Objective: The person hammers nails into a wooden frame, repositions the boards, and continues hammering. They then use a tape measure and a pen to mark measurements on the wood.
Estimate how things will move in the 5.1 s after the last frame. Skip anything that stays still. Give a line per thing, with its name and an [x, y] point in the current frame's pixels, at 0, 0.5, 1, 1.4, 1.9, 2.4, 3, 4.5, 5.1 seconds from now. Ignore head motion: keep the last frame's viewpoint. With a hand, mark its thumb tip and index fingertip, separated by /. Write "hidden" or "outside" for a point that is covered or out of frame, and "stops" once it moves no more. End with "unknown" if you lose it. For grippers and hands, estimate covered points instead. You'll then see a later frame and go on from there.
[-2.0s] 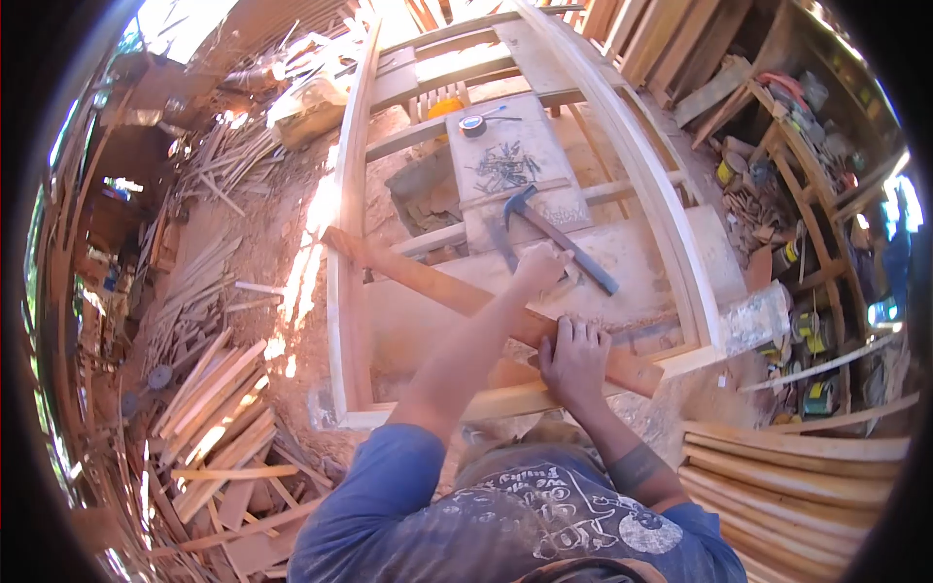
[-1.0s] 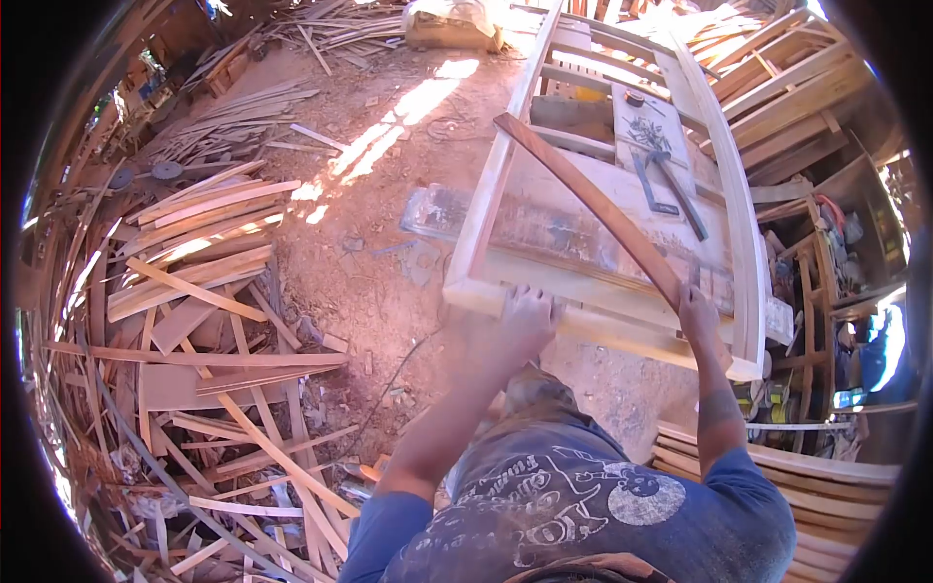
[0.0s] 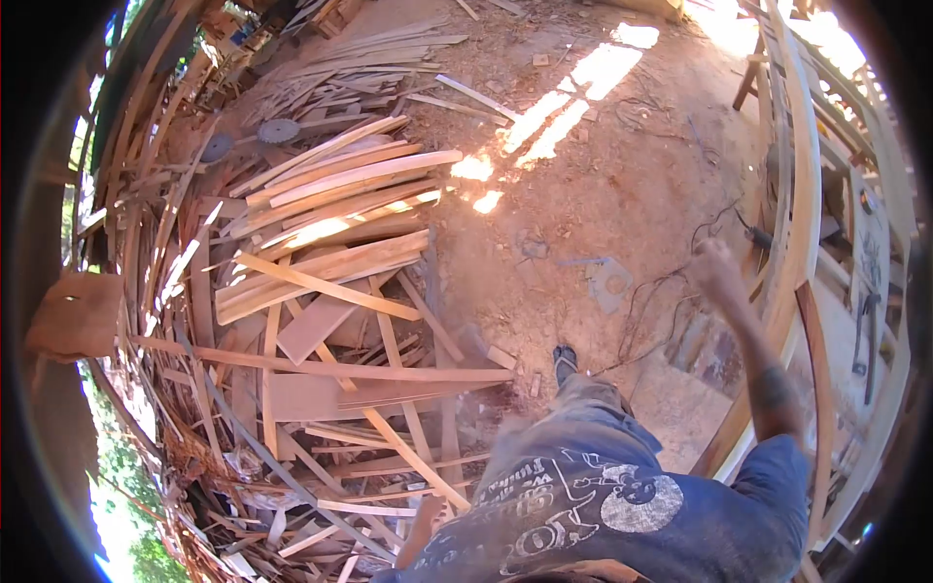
tan wooden slat: [455, 108] [455, 108] [455, 108] [455, 108] [455, 108] [455, 108] [454, 96] [536, 130] [515, 34]
pale wooden slat: [480, 98] [480, 98] [480, 98] [480, 98] [480, 98] [480, 98] [464, 86] [461, 118] [466, 56]
left hand: [463, 478]/[463, 479] [432, 316]/[437, 319] [395, 181]/[397, 181] [422, 166]/[420, 163] [459, 131]/[455, 134] [453, 128]/[450, 131] [450, 126]/[449, 128] [478, 152]/[476, 156] [450, 82]/[452, 89]
right hand: [696, 259]/[701, 252] [526, 259]/[535, 261] [584, 143]/[588, 151] [531, 121]/[539, 127] [501, 111]/[506, 114] [497, 118]/[501, 115] [493, 110]/[493, 107] [544, 137]/[553, 143] [555, 53]/[562, 55]

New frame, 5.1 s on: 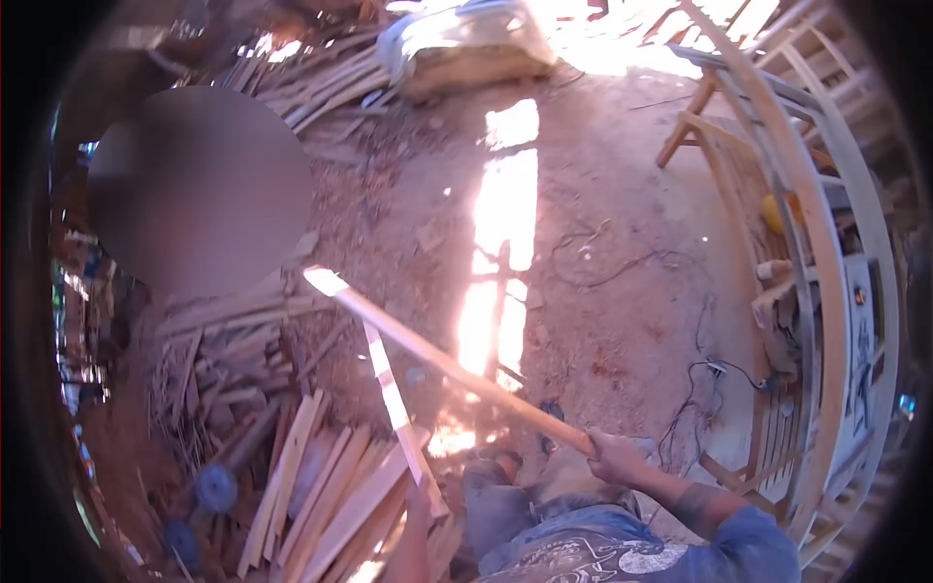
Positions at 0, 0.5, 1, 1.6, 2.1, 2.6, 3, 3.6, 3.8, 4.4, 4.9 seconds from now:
tan wooden slat: [459, 373] [676, 246] [884, 263] [865, 282] stops
pale wooden slat: [399, 415] [514, 227] [714, 15] [798, 55] [790, 71] [792, 78] [790, 80] [835, 108] stops
few metal nails: hidden hidden hidden hidden hidden hidden hidden hidden hidden [858, 330] [882, 301]
left hand: [424, 481]/[428, 480] [509, 322]/[514, 327] [679, 83]/[676, 85] [770, 71]/[755, 63] [755, 68]/[748, 56] [754, 70]/[740, 58] [750, 64]/[742, 48] [853, 215]/[854, 214] [863, 246]/[864, 246] [876, 288]/[874, 293] [883, 285]/[882, 295]
right hand: [591, 457]/[594, 444] [699, 381]/[705, 371] [856, 289]/[857, 302] [848, 275]/[853, 296] [856, 164]/[863, 171] [839, 141]/[846, 149] [869, 327]/[863, 336] [864, 333]/[861, 338] [862, 331]/[860, 335] [859, 331]/[857, 337] [885, 305]/[881, 311]

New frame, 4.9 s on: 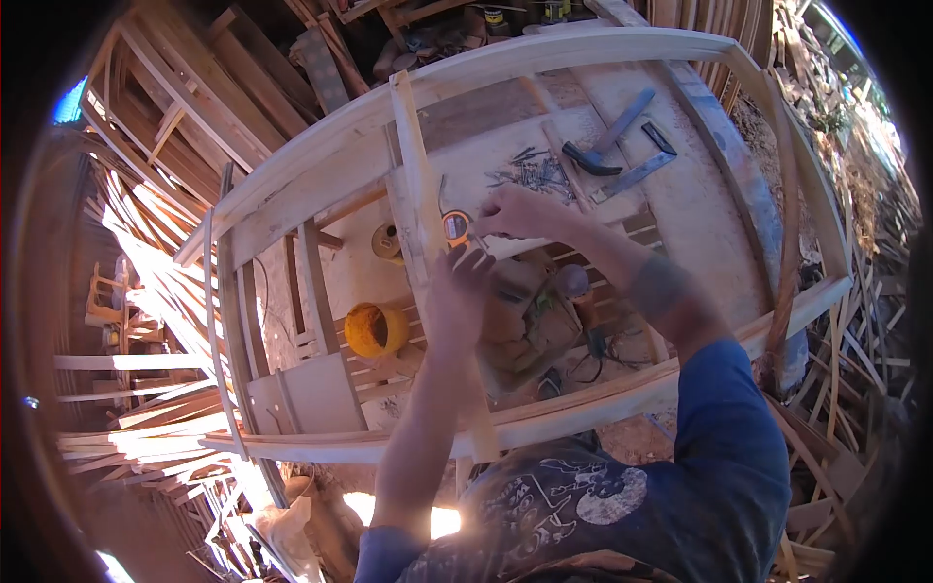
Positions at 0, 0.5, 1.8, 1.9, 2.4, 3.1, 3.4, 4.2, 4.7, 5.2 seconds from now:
claw hammer: [614, 136] [611, 134] [463, 570] [459, 570] [453, 578] [442, 577] [449, 529] [445, 563] [449, 554] outside
tan wooden slat: [434, 248] [434, 248] [434, 248] [434, 248] [457, 286] [457, 283] [452, 287] [473, 260] [469, 258] [465, 260]
few metal nails: [475, 235] [370, 430] hidden hidden [478, 452] stops
left hand: [443, 252]/[465, 243] [365, 430]/[368, 424] [378, 440]/[385, 433] [374, 434]/[378, 426] [474, 455]/[483, 448] [477, 448]/[486, 446] [474, 451]/[483, 453] [486, 376]/[480, 343] [487, 375]/[471, 334] [484, 372]/[472, 337]
right hand: [483, 221]/[496, 227] [602, 135]/[598, 126] [476, 566]/[470, 565] [469, 565]/[463, 564] [425, 570]/[420, 570] [382, 570]/[397, 573] [419, 544]/[428, 550] [427, 564]/[423, 563] [417, 560]/[422, 560] outside

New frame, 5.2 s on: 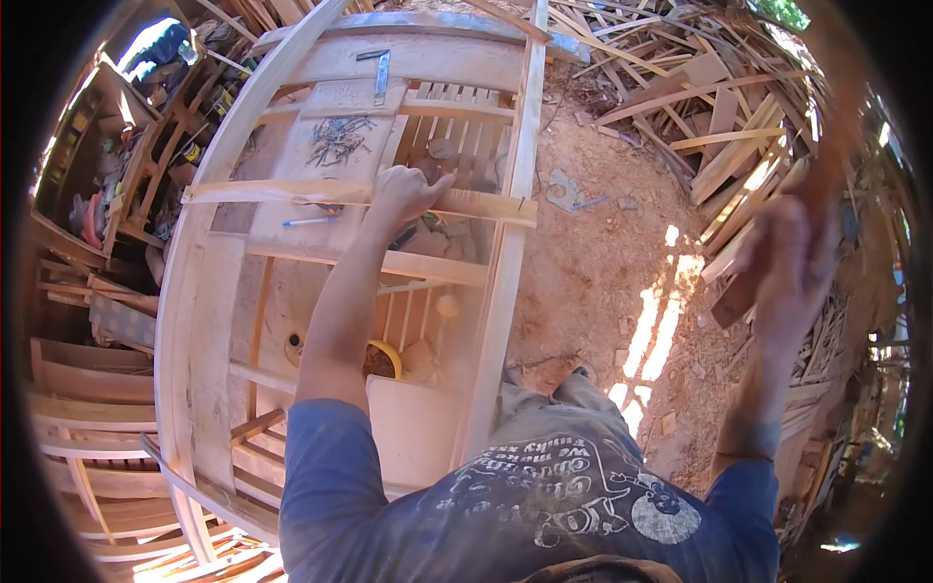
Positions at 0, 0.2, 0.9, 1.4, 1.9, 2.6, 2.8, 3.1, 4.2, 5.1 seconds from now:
claw hammer: [816, 182] [640, 221] [735, 114] [753, 103] [651, 158] [576, 217] [575, 220] [534, 342] hidden hidden
tan wooden slat: [356, 192] [355, 192] [354, 190] [354, 190] [353, 105] stops
large wooden frame: [504, 270] [504, 270] [504, 270] [504, 270] [504, 270] [504, 270] [504, 270] [504, 270] [504, 270] [435, 533]
left hand: [451, 181]/[418, 195] [451, 178]/[417, 194] [450, 176]/[415, 192] [448, 180]/[418, 191] [404, 236]/[402, 224] [597, 533]/[597, 532] [627, 545]/[623, 546] [550, 579]/[545, 576] outside [189, 540]/[190, 532]
right hand: [782, 198]/[760, 197] [620, 269]/[629, 264] [719, 179]/[708, 187] [721, 168]/[716, 179] [653, 217]/[662, 215] [588, 238]/[586, 218] [575, 241]/[582, 227] [531, 354]/[538, 352] outside outside

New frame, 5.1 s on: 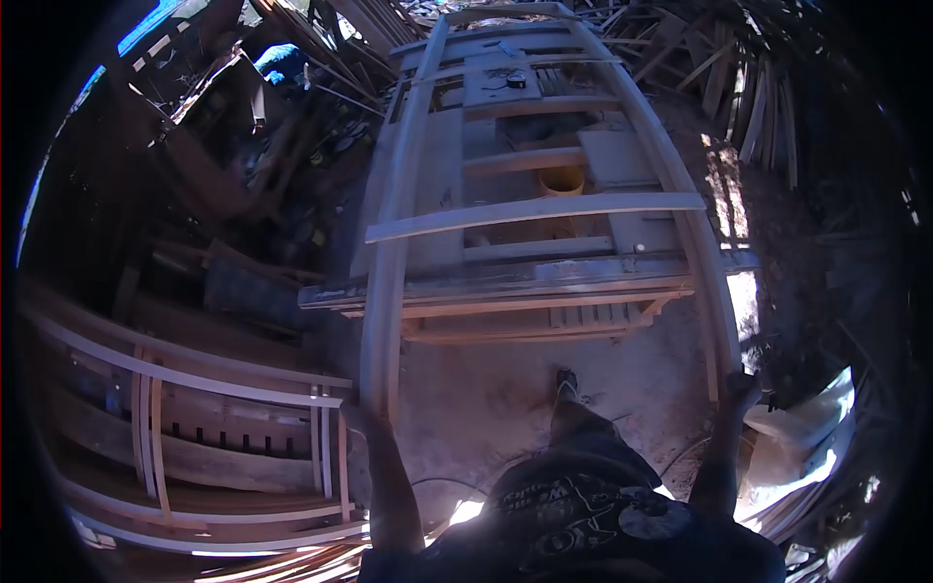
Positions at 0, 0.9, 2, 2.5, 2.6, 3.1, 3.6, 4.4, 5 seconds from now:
claw hammer: hidden [735, 321] [742, 388] [775, 315] [761, 297] [766, 268] [757, 252] [879, 202] [745, 268]
pale wooden slat: [536, 208] [545, 136] [575, 248] [633, 240] [623, 241] [616, 241] [603, 242] [587, 245] [580, 246]
large wooden frame: [663, 153] [644, 150] stops
left hand: [350, 393]/[353, 389] [476, 134]/[471, 134] [482, 236]/[476, 237] [693, 226]/[690, 226] [709, 231]/[708, 230] [703, 236]/[706, 232] [701, 239]/[705, 235] [666, 201]/[669, 203] [665, 197]/[668, 200]
right hand: [757, 370]/[747, 380] [736, 315]/[735, 311] [722, 402]/[725, 405] [771, 335]/[774, 341] [763, 319]/[767, 322] [773, 298]/[778, 303] [768, 279]/[775, 280] [851, 213]/[847, 214] [752, 308]/[759, 301]

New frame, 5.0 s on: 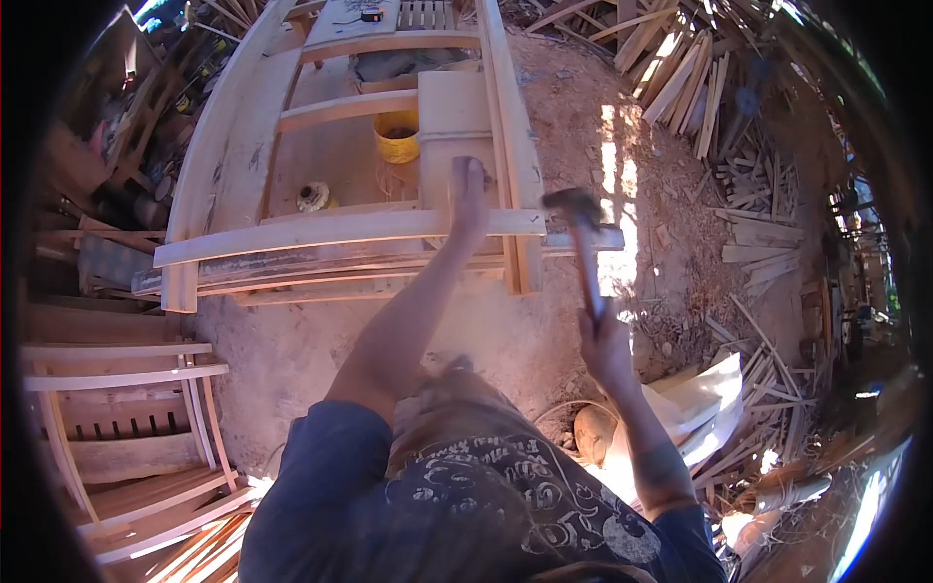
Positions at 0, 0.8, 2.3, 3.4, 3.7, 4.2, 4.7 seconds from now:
claw hammer: [586, 262] [828, 325] [563, 226] [306, 145] [320, 161] [320, 161] hidden
pale wooden slat: [350, 227] [351, 225] [254, 240] stops
left hand: [474, 161]/[481, 165] [472, 161]/[482, 166] [207, 499]/[212, 502] [160, 355]/[163, 361] [129, 312]/[132, 316] [140, 250]/[143, 255] [160, 129]/[162, 133]
right hand: [586, 317]/[599, 309] [857, 311]/[830, 285] [516, 283]/[540, 274] [251, 175]/[266, 169] [257, 173]/[272, 172] [261, 131]/[269, 136] [288, 40]/[295, 43]

